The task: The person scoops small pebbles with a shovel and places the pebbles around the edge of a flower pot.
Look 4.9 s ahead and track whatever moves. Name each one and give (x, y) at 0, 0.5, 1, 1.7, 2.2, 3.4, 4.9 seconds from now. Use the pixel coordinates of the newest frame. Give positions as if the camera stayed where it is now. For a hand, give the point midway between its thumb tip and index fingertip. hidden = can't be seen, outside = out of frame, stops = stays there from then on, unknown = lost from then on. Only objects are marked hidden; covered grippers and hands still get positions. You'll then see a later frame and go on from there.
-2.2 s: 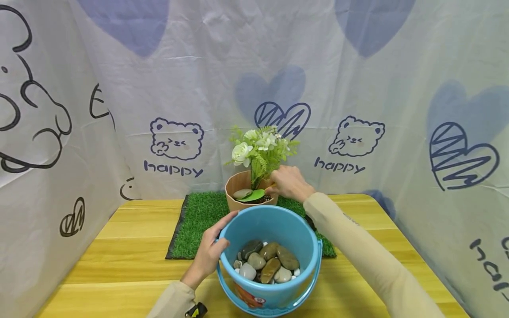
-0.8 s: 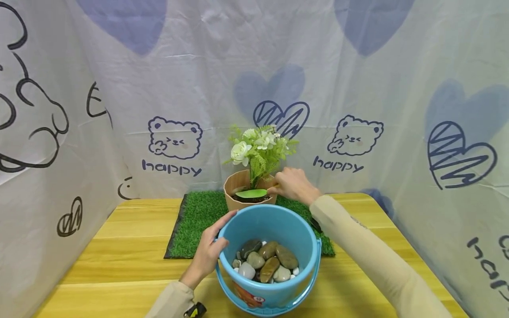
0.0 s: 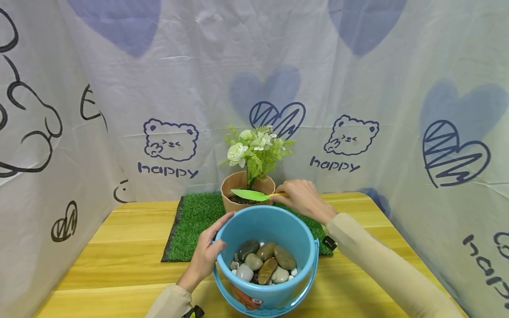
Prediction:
green toy shovel with yellow handle: (258, 196) (263, 202) (266, 210) (268, 218) (272, 230) (293, 252) (281, 245)
large oval brown pebble: (285, 258) (285, 258) (285, 258) (285, 258) (285, 258) (285, 258) (274, 238)
right hand: (271, 198) (277, 205) (282, 212) (286, 219) (293, 230) (297, 230) (285, 235)

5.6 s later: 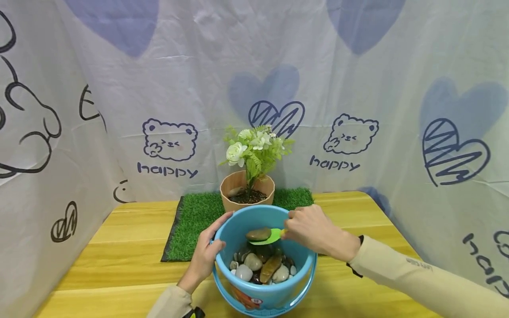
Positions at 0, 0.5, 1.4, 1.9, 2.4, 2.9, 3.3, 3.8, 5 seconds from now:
green toy shovel with yellow handle: (273, 236) (268, 235) (265, 232) (267, 230) (272, 228) (275, 226) (276, 224) (276, 206) (271, 193)
large oval brown pebble: (258, 234) (251, 236) (246, 231) (247, 228) (253, 225) (256, 222) (257, 220) (258, 202) (261, 185)
right hand: (286, 234) (279, 230) (280, 228) (281, 226) (287, 225) (289, 223) (290, 222) (291, 208) (282, 193)

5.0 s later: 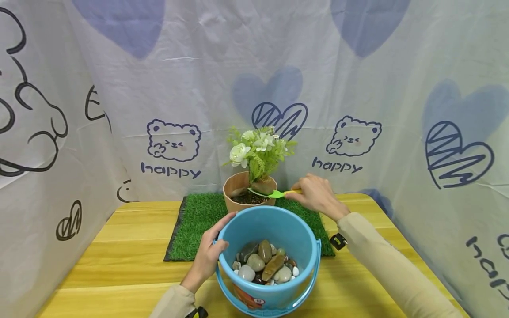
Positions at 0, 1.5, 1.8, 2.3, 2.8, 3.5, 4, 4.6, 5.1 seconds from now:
green toy shovel with yellow handle: (274, 194) (276, 188) (276, 187) (275, 190) (274, 194) (273, 197) (269, 204) (269, 217) (270, 223)
right hand: (284, 194) (287, 192) (288, 190) (288, 194) (287, 199) (285, 201) (284, 207) (286, 222) (287, 226)

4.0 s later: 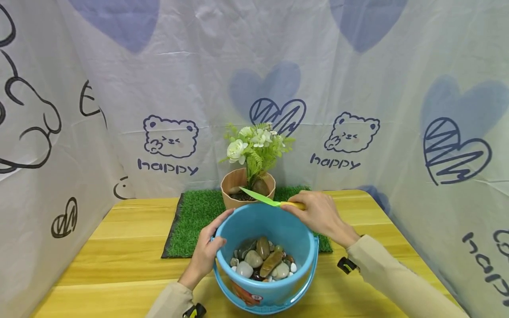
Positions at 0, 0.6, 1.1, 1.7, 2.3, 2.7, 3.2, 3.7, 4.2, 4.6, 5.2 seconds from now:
green toy shovel with yellow handle: (266, 201) (267, 214) (267, 220) (271, 236) (288, 251) (291, 259) (285, 249) (280, 245) (274, 238) (272, 237) (268, 234)
long golden-brown pebble: (271, 262) (271, 262) (271, 262) (271, 262) (271, 262) (271, 262) (271, 253) (266, 245) (259, 238) (257, 237) (254, 234)
rounded olive-brown pebble: (262, 247) (262, 247) (262, 247) (262, 247) (262, 247) (262, 247) (262, 246) (258, 241) (247, 236) (244, 235) (241, 231)
right hand: (281, 204) (284, 218) (284, 223) (291, 233) (302, 233) (303, 239) (296, 236) (291, 237) (285, 232) (283, 231) (279, 228)

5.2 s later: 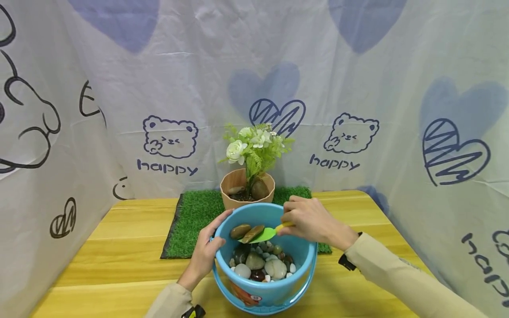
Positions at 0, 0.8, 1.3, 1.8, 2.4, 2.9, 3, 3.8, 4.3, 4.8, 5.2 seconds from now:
green toy shovel with yellow handle: (267, 234) (266, 234) (265, 231) (266, 230) (269, 228) (272, 229) (273, 229) (277, 226) (278, 225) stops
long golden-brown pebble: (253, 234) (253, 236) (251, 231) (252, 229) (254, 227) (258, 227) (258, 227) (263, 222) stops
rounded olive-brown pebble: (240, 231) (239, 235) (237, 230) (237, 228) (239, 225) (242, 224) (243, 224) (248, 219) (249, 218) stops
right hand: (278, 228) (276, 228) (276, 226) (277, 223) (279, 222) (284, 225) (285, 225) (288, 222) stops

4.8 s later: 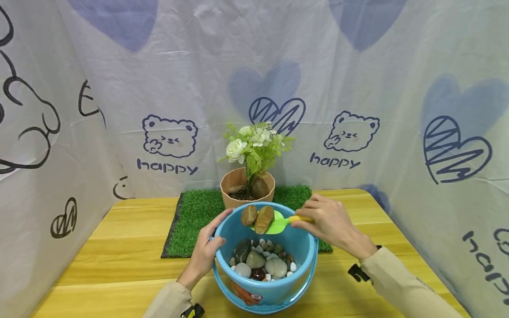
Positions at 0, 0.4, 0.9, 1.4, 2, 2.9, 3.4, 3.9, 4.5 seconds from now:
green toy shovel with yellow handle: (278, 223) (277, 220) (277, 206) (276, 193) (270, 189) (263, 188) (262, 185) (270, 180) (268, 182)
long golden-brown pebble: (264, 220) (263, 218) (263, 202) (264, 188) (259, 186) (250, 194) (249, 195) stops
rounded olive-brown pebble: (249, 216) (248, 213) (249, 197) (251, 184) (247, 182) hidden hidden hidden hidden
right hand: (289, 219) (289, 217) (288, 204) (286, 194) (278, 189) (273, 187) (272, 183) (280, 179) (280, 181)

